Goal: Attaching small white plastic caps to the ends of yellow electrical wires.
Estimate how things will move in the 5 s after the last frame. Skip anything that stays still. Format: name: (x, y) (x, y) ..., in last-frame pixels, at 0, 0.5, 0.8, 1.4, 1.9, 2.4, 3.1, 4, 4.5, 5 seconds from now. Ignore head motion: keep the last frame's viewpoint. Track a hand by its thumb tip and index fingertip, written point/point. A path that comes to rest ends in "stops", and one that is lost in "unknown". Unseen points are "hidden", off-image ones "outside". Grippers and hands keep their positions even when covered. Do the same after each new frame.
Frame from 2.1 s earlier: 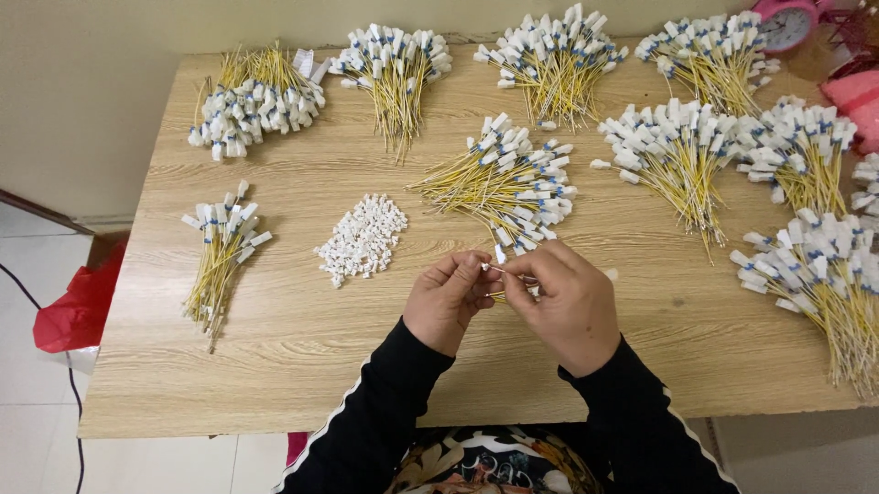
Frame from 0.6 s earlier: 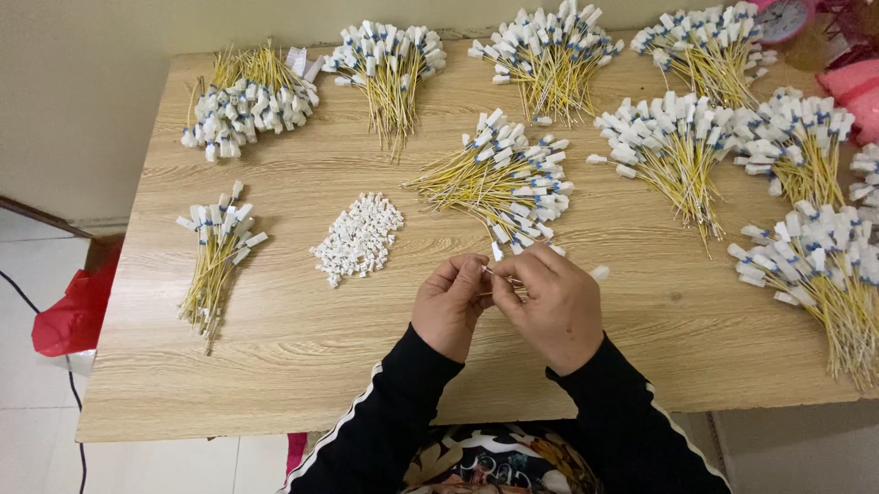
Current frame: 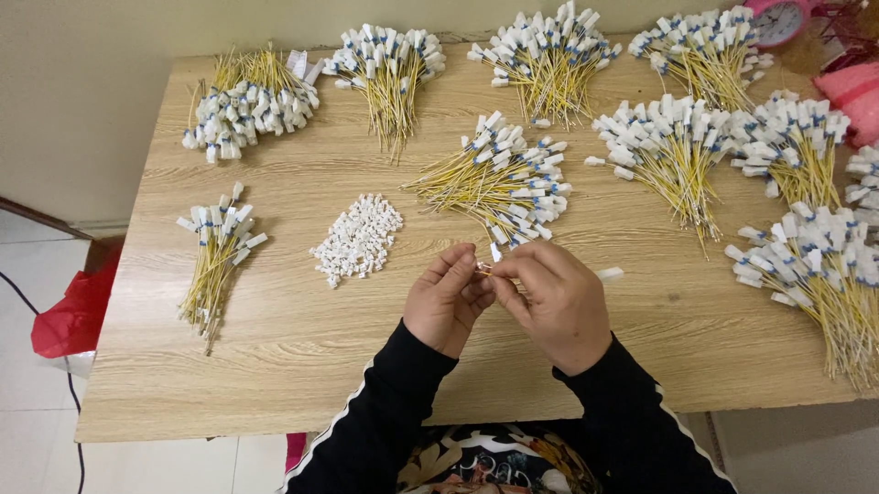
yellow and white wire with connector: (514, 280) (513, 276) (514, 277) (508, 289) (494, 291) hidden hidden hidden hidden hidden
yellow and white wire with connector: (488, 232) (488, 232) (488, 232) (488, 232) (486, 228) (513, 261) (522, 282) (525, 282) (515, 282) (529, 284)
left hand: (467, 258)/(470, 250) (468, 256)/(472, 248) (473, 258)/(475, 250) (472, 274)/(471, 264) (450, 286)/(448, 275) (516, 265)/(513, 259) (487, 285)/(490, 285) (392, 245)/(386, 240) (425, 248)/(420, 243) (477, 270)/(478, 260)
right hand: (496, 272)/(495, 272) (502, 266)/(502, 272) (506, 265)/(504, 271) (489, 285)/(495, 283) (490, 258)/(506, 252) (536, 279)/(538, 266) (507, 280)/(502, 280) (506, 274)/(505, 277) (495, 277)/(491, 274) (507, 276)/(512, 279)

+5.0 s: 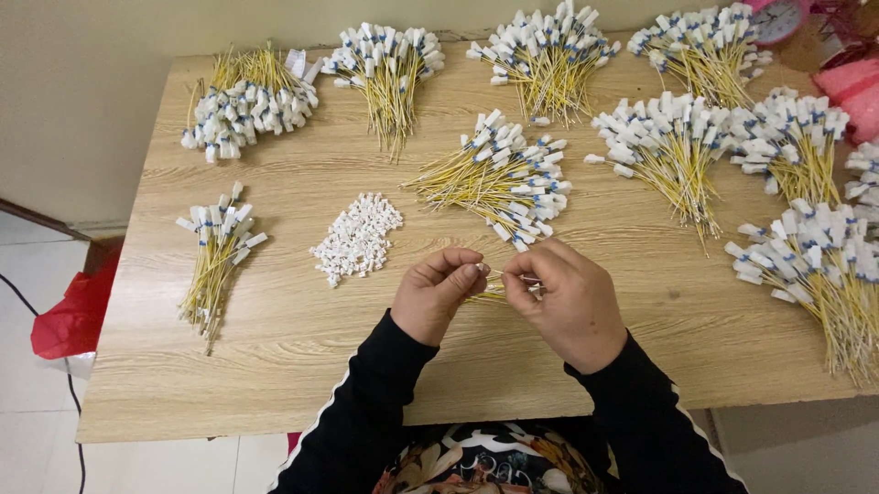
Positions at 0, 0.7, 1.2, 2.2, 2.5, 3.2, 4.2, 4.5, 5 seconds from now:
yellow and white wire with connector: (529, 281) (525, 286) (518, 284) (523, 279) (522, 279) (501, 279) hidden hidden hidden
yellow and white wire with connector: hidden hidden hidden hidden hidden hidden (478, 218) (502, 226) (511, 230)
left hand: (476, 268)/(478, 258) (480, 274)/(484, 263) (483, 274)/(487, 266) (481, 270)/(487, 260) (481, 270)/(487, 261) (478, 284)/(481, 277) (466, 259)/(463, 234) (503, 251)/(503, 215) (458, 246)/(469, 202)
right hand: (507, 273)/(512, 277) (511, 276)/(513, 286) (500, 277)/(505, 279) (505, 272)/(509, 279) (505, 272)/(510, 279) (510, 278)/(510, 269) (519, 238)/(519, 224) (523, 240)/(523, 231) (579, 227)/(571, 223)

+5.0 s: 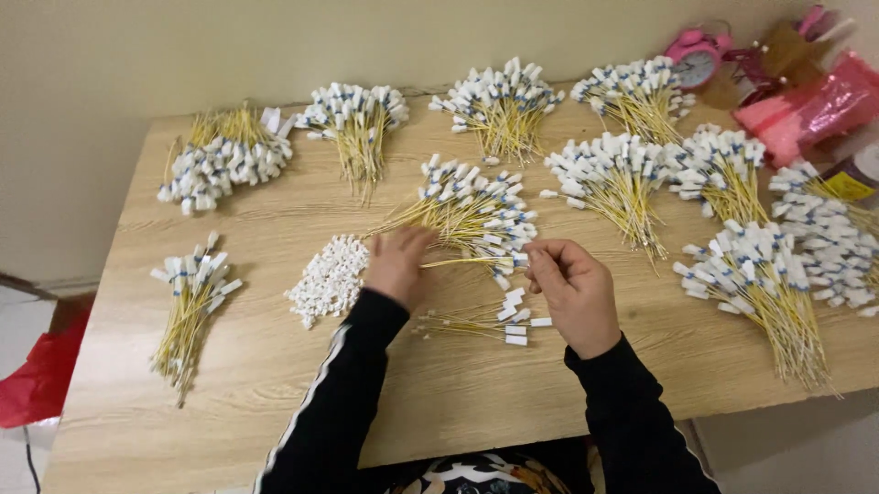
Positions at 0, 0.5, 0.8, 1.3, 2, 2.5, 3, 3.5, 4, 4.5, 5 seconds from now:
yellow and white wire with connector: (474, 261) (473, 288) (490, 288) (475, 322) (485, 316) (484, 312) (483, 319) (485, 319) (482, 319) (476, 316) (483, 309)
left hand: (430, 280)/(438, 238) (487, 295)/(480, 274) (439, 305)/(443, 305) (456, 328)/(457, 329) (386, 311)/(378, 297) (366, 283)/(360, 278) (439, 303)/(437, 290) (442, 308)/(448, 297) (445, 307)/(448, 298) (434, 300)/(442, 292) (440, 301)/(445, 293)
right hand: (534, 254)/(527, 250) (507, 280)/(502, 276) (562, 266)/(550, 265) (458, 319)/(455, 319) (467, 323)/(466, 323) (461, 317)/(461, 315) (460, 317)/(464, 316) (463, 313)/(468, 321) (461, 309)/(466, 319) (452, 316)/(446, 314) (463, 307)/(469, 310)

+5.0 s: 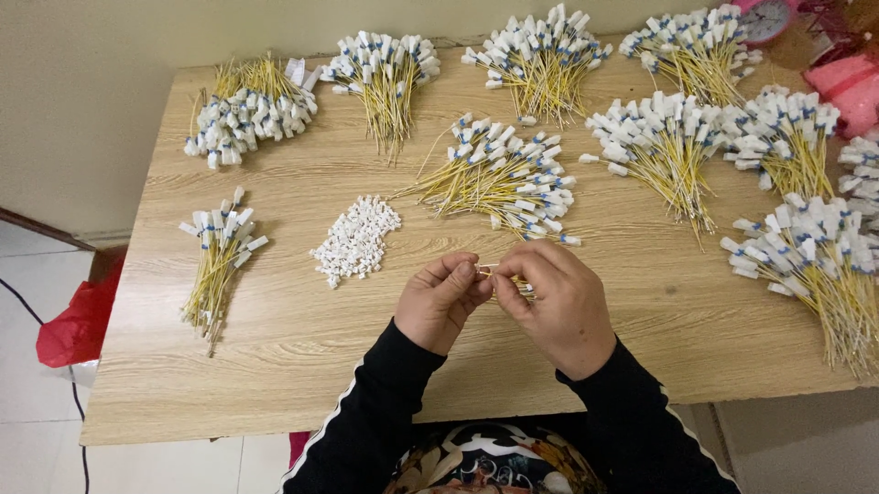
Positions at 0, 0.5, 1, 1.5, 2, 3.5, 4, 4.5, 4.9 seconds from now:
yellow and white wire with connector: (532, 228) (532, 228) (532, 228) (531, 227) (527, 238) (504, 280) (516, 283) (518, 286) (523, 283)
left hand: (468, 266)/(474, 259) (471, 269)/(476, 261) (475, 272)/(477, 266) (457, 276)/(455, 270) (528, 254)/(521, 220) (408, 278)/(406, 263) (379, 265)/(373, 259) (387, 264)/(381, 260) (469, 269)/(472, 257)
right hand: (496, 273)/(502, 277) (499, 269)/(503, 278) (496, 271)/(497, 276) (573, 255)/(577, 237) (570, 250)/(568, 235) (499, 277)/(497, 281) (494, 280)/(495, 283) (493, 284)/(493, 282) (496, 277)/(498, 276)

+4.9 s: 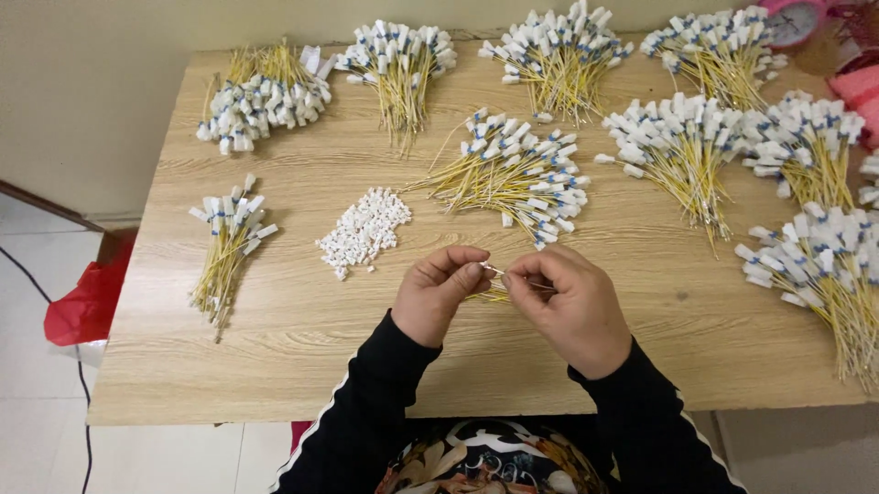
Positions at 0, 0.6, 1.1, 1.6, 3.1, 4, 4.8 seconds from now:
yellow and white wire with connector: (533, 284) (530, 281) (530, 282) (528, 285) (529, 280) (501, 286) hidden
yellow and white wire with connector: hidden hidden hidden hidden hidden (522, 227) (529, 254)
left hand: (478, 268)/(482, 256) (481, 276)/(482, 261) (476, 272)/(483, 260) (482, 274)/(488, 265) (483, 273)/(490, 265) (448, 275)/(449, 268) (502, 259)/(506, 255)
right hand: (506, 277)/(509, 276) (508, 276)/(509, 273) (510, 275)/(511, 276) (512, 274)/(511, 282) (511, 272)/(516, 277) (533, 256)/(544, 243) (566, 263)/(566, 248)

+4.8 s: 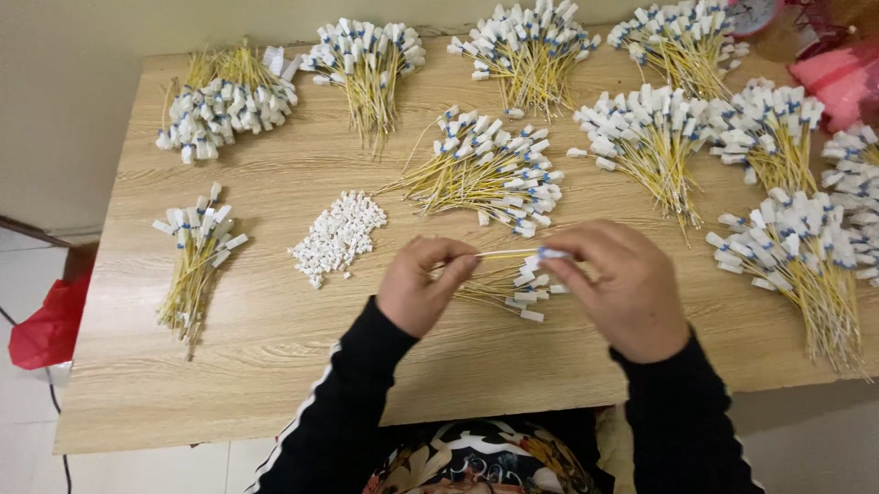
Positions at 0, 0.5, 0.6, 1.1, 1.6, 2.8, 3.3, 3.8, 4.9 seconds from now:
yellow and white wire with connector: (505, 254) (496, 284) (492, 287) (501, 278) (503, 279) (511, 279) (504, 283) (498, 288) (487, 288)
left hand: (480, 260)/(484, 256) (469, 283)/(472, 284) (464, 285)/(465, 286) (352, 277)/(348, 272) (460, 280)/(462, 267) (446, 265)/(449, 255) (452, 276)/(456, 261) (452, 278)/(456, 265) (444, 269)/(453, 260)
right hand: (542, 262)/(542, 248) (478, 285)/(472, 281) (476, 286)/(472, 284) (481, 275)/(479, 274) (477, 280)/(479, 275) (485, 274)/(488, 273) (482, 278)/(485, 276) (480, 280)/(484, 284) (465, 293)/(467, 281)

